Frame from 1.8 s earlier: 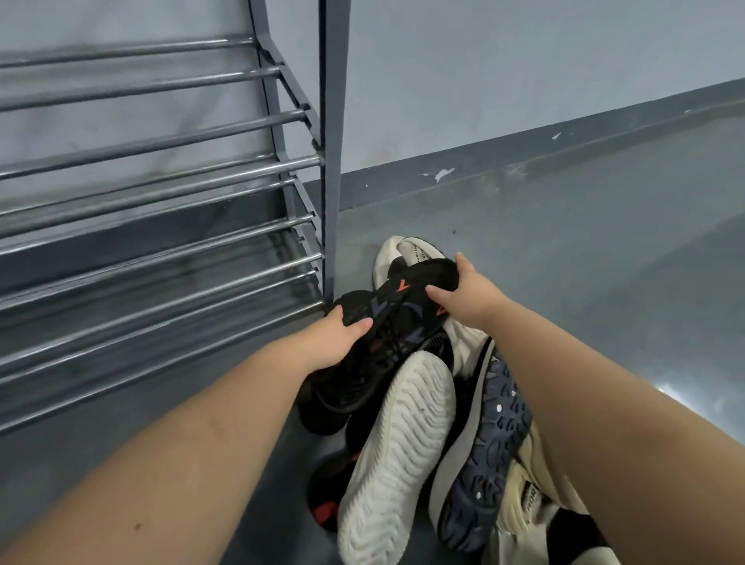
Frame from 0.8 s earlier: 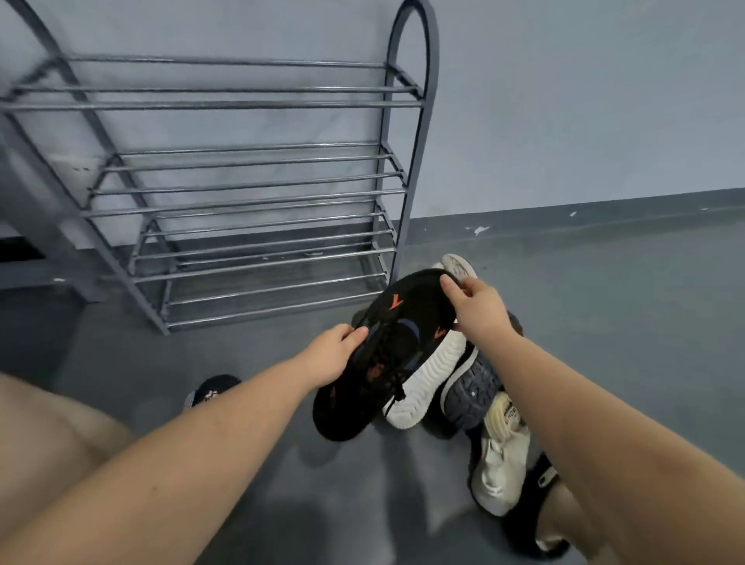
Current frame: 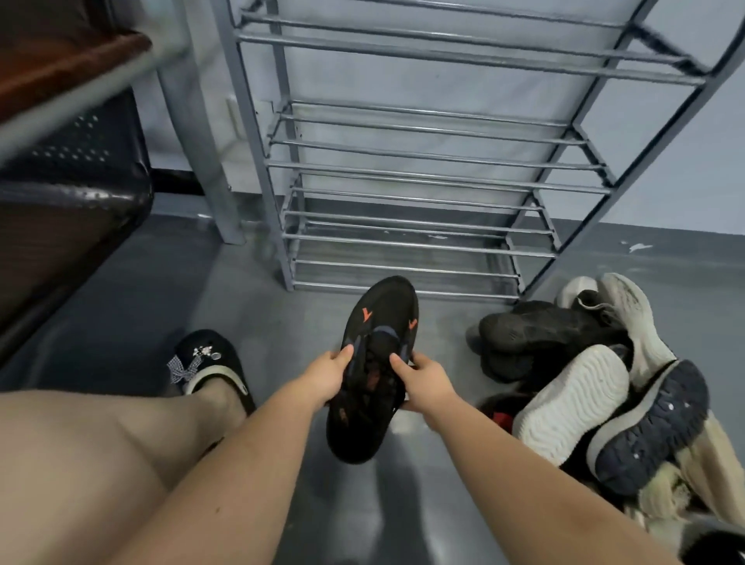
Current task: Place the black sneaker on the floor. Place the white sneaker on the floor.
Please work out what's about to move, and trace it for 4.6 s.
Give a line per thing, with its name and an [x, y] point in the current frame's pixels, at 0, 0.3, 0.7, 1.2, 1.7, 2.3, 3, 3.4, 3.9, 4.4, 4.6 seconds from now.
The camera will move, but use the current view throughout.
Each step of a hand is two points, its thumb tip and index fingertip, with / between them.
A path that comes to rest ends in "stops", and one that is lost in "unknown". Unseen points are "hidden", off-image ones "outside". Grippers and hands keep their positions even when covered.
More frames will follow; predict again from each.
black sneaker with orange marks: [372, 367] [333, 365] [317, 352] stops
white sneaker with black heel label: [572, 403] [572, 403] [572, 403] [572, 403] [572, 403] [574, 402] [512, 363] [518, 369] [520, 383] [491, 389] [474, 382]
left hand: [351, 344]/[348, 358] [310, 348]/[305, 371] [337, 370]/[318, 346] [435, 402]/[426, 359] [540, 442]/[531, 395] [541, 420]/[514, 411] [484, 403]/[469, 388] [487, 428]/[464, 386] [497, 418]/[497, 417] [454, 417]/[466, 419] [449, 407]/[459, 410]
right hand: [390, 357]/[390, 352] [342, 348]/[346, 343] [354, 367]/[374, 343] [466, 425]/[469, 376] [591, 473]/[603, 422] [569, 434]/[592, 413] [502, 381]/[507, 377] [488, 395]/[499, 386] [523, 401]/[499, 391] [499, 413]/[481, 398] [496, 401]/[477, 389]

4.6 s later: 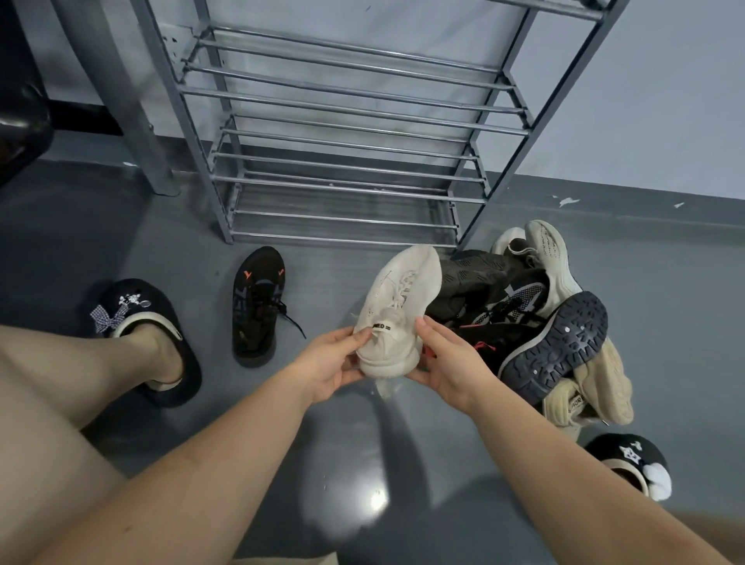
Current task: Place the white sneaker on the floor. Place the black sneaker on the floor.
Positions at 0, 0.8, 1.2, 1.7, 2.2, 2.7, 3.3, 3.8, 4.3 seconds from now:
white sneaker with black heel label: [397, 310] [310, 300] [305, 301] stops
black sneaker with green stripes: [555, 347] [555, 347] [555, 347] [555, 347] [555, 347] [555, 347] [556, 339] [479, 302] [459, 319]
left hand: [371, 331]/[380, 333] [291, 311]/[299, 309] [290, 321]/[296, 325] [370, 336]/[360, 302] [478, 377]/[480, 334] [515, 375]/[511, 342] [514, 361]/[520, 336] [435, 335]/[448, 302] [421, 370]/[430, 317]
right hand: [411, 321]/[397, 314] [317, 313]/[318, 303] [315, 324]/[318, 320] [394, 352]/[405, 322] [526, 395]/[553, 364] [542, 382]/[569, 375] [546, 359]/[559, 372] [471, 317]/[483, 333] [435, 331]/[424, 342]

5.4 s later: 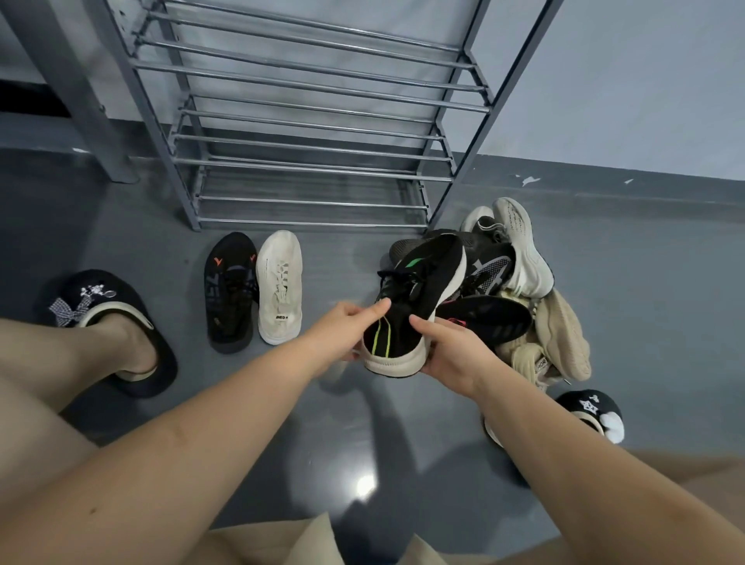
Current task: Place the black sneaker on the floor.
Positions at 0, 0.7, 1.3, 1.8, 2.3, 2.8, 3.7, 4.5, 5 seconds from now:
black sneaker with green stripes: [413, 303] [371, 307] [332, 285] [326, 286] [327, 271] stops
black sneaker with red tabs: [480, 320] [480, 320] [480, 320] [480, 320] [480, 320] [480, 320] [474, 325] [389, 354] [358, 338]
left hand: [390, 300]/[378, 317] [353, 328]/[353, 329] [318, 294]/[316, 300] [315, 298]/[312, 299] [384, 322]/[382, 283] [461, 344]/[462, 301] [462, 313]/[445, 296] [364, 349]/[357, 344] [327, 327]/[331, 339]
right hand: [407, 321]/[393, 316] [382, 326]/[376, 309] [344, 292]/[342, 284] [341, 294]/[344, 282] [427, 334]/[436, 295] [508, 358]/[532, 328] [526, 315]/[534, 310] [430, 283]/[428, 281] [372, 334]/[371, 334]

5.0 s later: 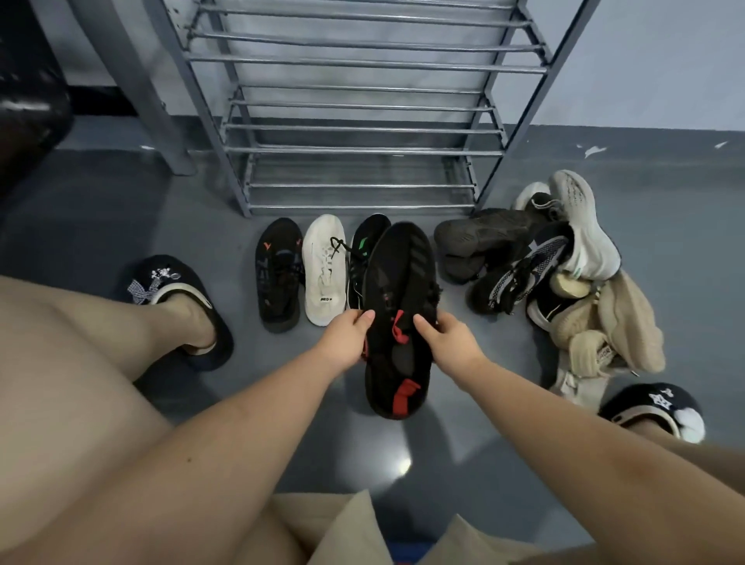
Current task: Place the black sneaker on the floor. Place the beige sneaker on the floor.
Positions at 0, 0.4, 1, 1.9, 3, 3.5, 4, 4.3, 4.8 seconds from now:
black sneaker with red tabs: [400, 319] [412, 319] [409, 276] [417, 267] stops
beige sneaker with yellow streak: [630, 323] [630, 323] [630, 323] [630, 323] [629, 316] [623, 316] [636, 260] [552, 213] [483, 206]
left hand: [370, 308]/[374, 321] [390, 309]/[398, 319] [391, 272]/[391, 272] [433, 286]/[426, 258] [630, 325]/[627, 295] [637, 334]/[617, 329] [613, 289]/[624, 282] [526, 242]/[534, 227] [438, 262]/[444, 223]
right hand: [415, 316]/[414, 315] [428, 314]/[421, 310] [422, 279]/[418, 271] [459, 301]/[474, 278] [648, 342]/[680, 341] [642, 347]/[667, 350] [623, 306]/[673, 289] [528, 266]/[590, 249] [458, 226]/[475, 237]

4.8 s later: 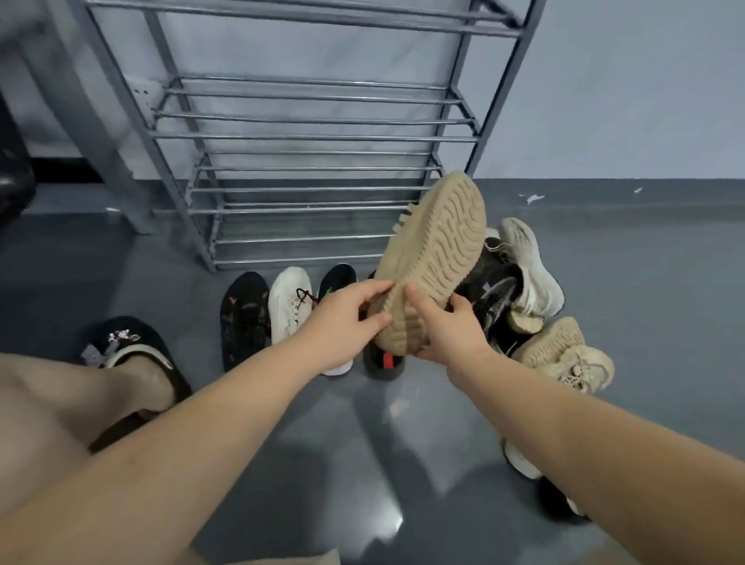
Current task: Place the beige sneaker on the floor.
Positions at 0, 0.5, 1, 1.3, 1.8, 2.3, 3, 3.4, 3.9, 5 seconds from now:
beige sneaker with yellow streak: [428, 259] [422, 289] [429, 308] [444, 333] [407, 367] [355, 425] [350, 445] [349, 457] stops
beige sneaker with lettered heel strap: [579, 372] [579, 372] [579, 372] [579, 372] [579, 372] [579, 372] [579, 372] [579, 372] [579, 372] [563, 382]
left hand: [389, 313]/[393, 276] [385, 297]/[363, 286] [417, 331]/[413, 336] [434, 386]/[406, 339] [381, 381]/[389, 384] [333, 433]/[336, 441] [330, 411]/[322, 392] [393, 408]/[392, 368] [482, 389]/[480, 352] [563, 388]/[557, 380]
right hand: [403, 281]/[424, 287] [409, 313]/[400, 318] [426, 337]/[407, 333] [426, 345]/[418, 345] [402, 385]/[399, 385] [359, 428]/[360, 436] [369, 427]/[388, 416] [432, 422]/[447, 383] [528, 399]/[549, 362] [582, 392]/[586, 414]

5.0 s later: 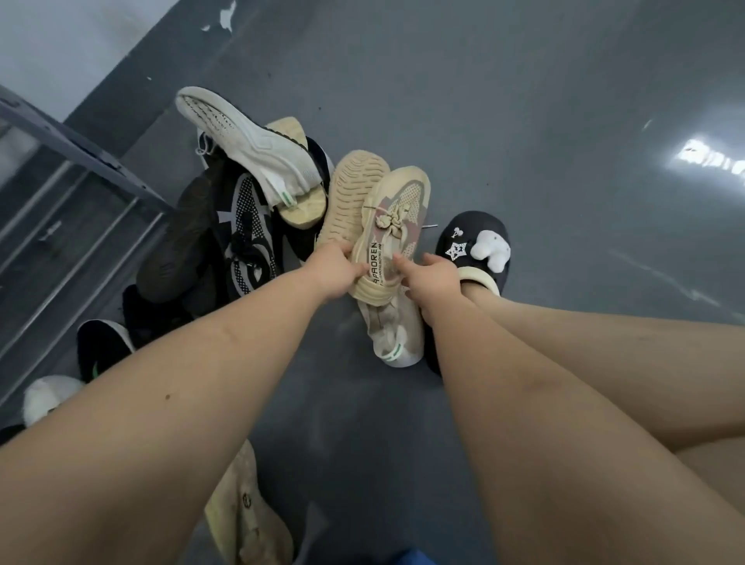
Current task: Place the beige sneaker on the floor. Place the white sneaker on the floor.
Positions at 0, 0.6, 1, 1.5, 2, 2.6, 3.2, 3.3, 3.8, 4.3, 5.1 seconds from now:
beige sneaker with lettered heel strap: [390, 234] [242, 283] [165, 414] [219, 441] [286, 443] [293, 433] [295, 439] stops
white knit sneaker with mint heel: [254, 148] [254, 148] [254, 148] [254, 148] [254, 148] [254, 148] [254, 148] [254, 148] [254, 148] [254, 148] [223, 149]
left hand: [368, 267]/[365, 256] [219, 367]/[224, 339] [111, 532]/[128, 494] [181, 544]/[186, 514] [246, 515]/[251, 501] [271, 522]/[262, 478] [214, 463]/[180, 408] [206, 434]/[164, 378] [183, 324]/[141, 275] [236, 200]/[223, 181] [195, 196]/[199, 196]
right hand: [389, 251]/[421, 256] [240, 317]/[252, 318] [147, 475]/[156, 443] [202, 509]/[198, 496] [263, 493]/[266, 488] [268, 501]/[271, 488] [246, 437]/[234, 374] [238, 414]/[223, 349] [237, 259]/[217, 197] [279, 168]/[285, 118] [245, 190]/[264, 199]

